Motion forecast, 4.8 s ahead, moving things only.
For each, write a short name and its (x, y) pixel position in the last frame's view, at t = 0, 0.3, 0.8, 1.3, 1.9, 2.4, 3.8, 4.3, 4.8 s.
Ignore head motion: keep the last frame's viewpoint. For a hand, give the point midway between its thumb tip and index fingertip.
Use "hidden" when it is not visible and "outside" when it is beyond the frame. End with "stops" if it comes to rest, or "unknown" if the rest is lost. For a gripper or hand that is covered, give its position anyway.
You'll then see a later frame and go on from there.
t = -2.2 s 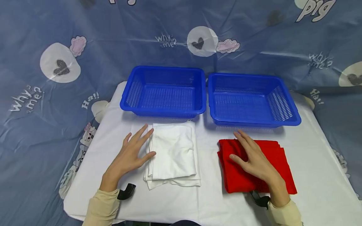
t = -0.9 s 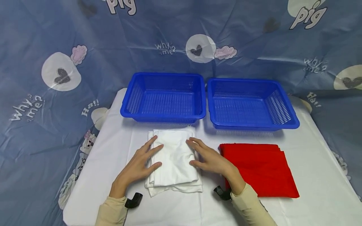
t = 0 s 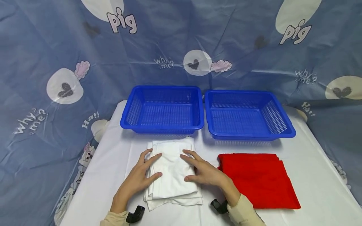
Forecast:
small folded white cloth: (173, 168) (173, 169) (173, 167) (174, 163) (174, 149) (174, 135) (169, 106) (170, 107) (169, 110)
left hand: (157, 164) (157, 167) (157, 167) (157, 163) (157, 148) (157, 134) (157, 105) (158, 105) (158, 107)
right hand: (180, 167) (180, 167) (180, 166) (181, 162) (183, 149) (182, 135) (175, 107) (175, 106) (174, 110)

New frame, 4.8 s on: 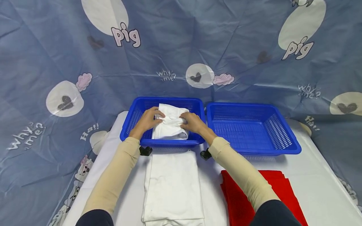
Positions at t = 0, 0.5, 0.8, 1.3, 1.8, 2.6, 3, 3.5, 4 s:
small folded white cloth: (171, 122) (170, 124) (170, 125) (170, 127) (175, 132) stops
left hand: (160, 119) (159, 123) (158, 126) (159, 127) (157, 125) (148, 145) (150, 160) (150, 179) (152, 180)
right hand: (176, 122) (176, 126) (176, 127) (177, 128) (177, 129) (182, 137) (192, 150) (194, 170) (192, 178)

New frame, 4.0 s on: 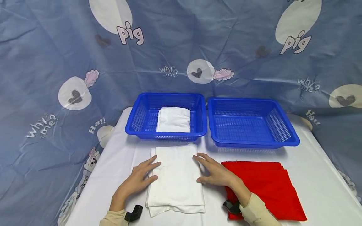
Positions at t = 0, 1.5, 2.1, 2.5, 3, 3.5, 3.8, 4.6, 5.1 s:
large folded white cloth: (176, 177) (177, 177) (175, 160) (176, 143) (176, 131) (176, 125) (176, 123) (175, 118) (174, 116)
left hand: (155, 170) (158, 173) (155, 160) (153, 143) (156, 130) (156, 124) (158, 119) (160, 113) (160, 110)
right hand: (192, 168) (187, 164) (189, 155) (193, 142) (191, 129) (190, 122) (190, 118) (186, 112) (184, 110)

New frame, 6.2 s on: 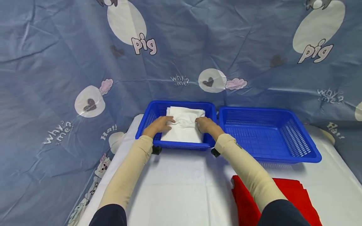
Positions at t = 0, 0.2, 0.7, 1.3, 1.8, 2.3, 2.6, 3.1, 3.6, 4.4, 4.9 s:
folded red cloth: (289, 193) (289, 193) (289, 193) (289, 193) (289, 193) (289, 193) (289, 193) (276, 207) (276, 207) (255, 198) (243, 194)
left hand: (170, 125) (170, 126) (168, 123) (172, 138) (180, 155) (216, 179) (232, 186) (239, 188) (239, 187) (222, 181) (212, 178)
right hand: (193, 124) (194, 128) (193, 125) (195, 133) (199, 152) (242, 170) (284, 182) (293, 191) (291, 190) (272, 182) (260, 179)

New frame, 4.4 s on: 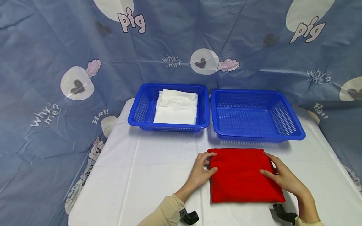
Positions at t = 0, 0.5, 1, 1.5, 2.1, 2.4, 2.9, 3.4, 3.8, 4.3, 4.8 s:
folded red cloth: (242, 175) (231, 172) (219, 168) (219, 169) (220, 168) (221, 168) (221, 168) (220, 168) (220, 169) (219, 168) (220, 166)
left hand: (212, 161) (202, 159) (192, 154) (193, 156) (198, 170) (198, 168) (196, 169) (196, 169) (196, 169) (197, 169) (197, 164)
right hand: (259, 161) (248, 159) (237, 158) (238, 158) (235, 170) (236, 171) (241, 172) (239, 174) (238, 172) (230, 171) (235, 170)

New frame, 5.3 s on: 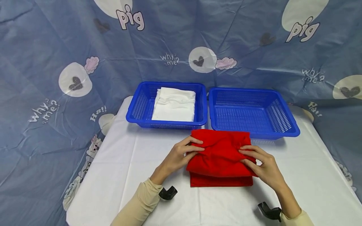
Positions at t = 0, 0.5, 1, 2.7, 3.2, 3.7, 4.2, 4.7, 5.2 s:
folded red cloth: (222, 154) (229, 138) (236, 123) (246, 117) (242, 119) stops
left hand: (197, 151) (204, 137) (212, 120) (227, 113) unknown
right hand: (237, 158) (246, 145) (252, 128) (255, 116) (253, 122) (253, 122) (257, 118) (244, 157) (232, 165)

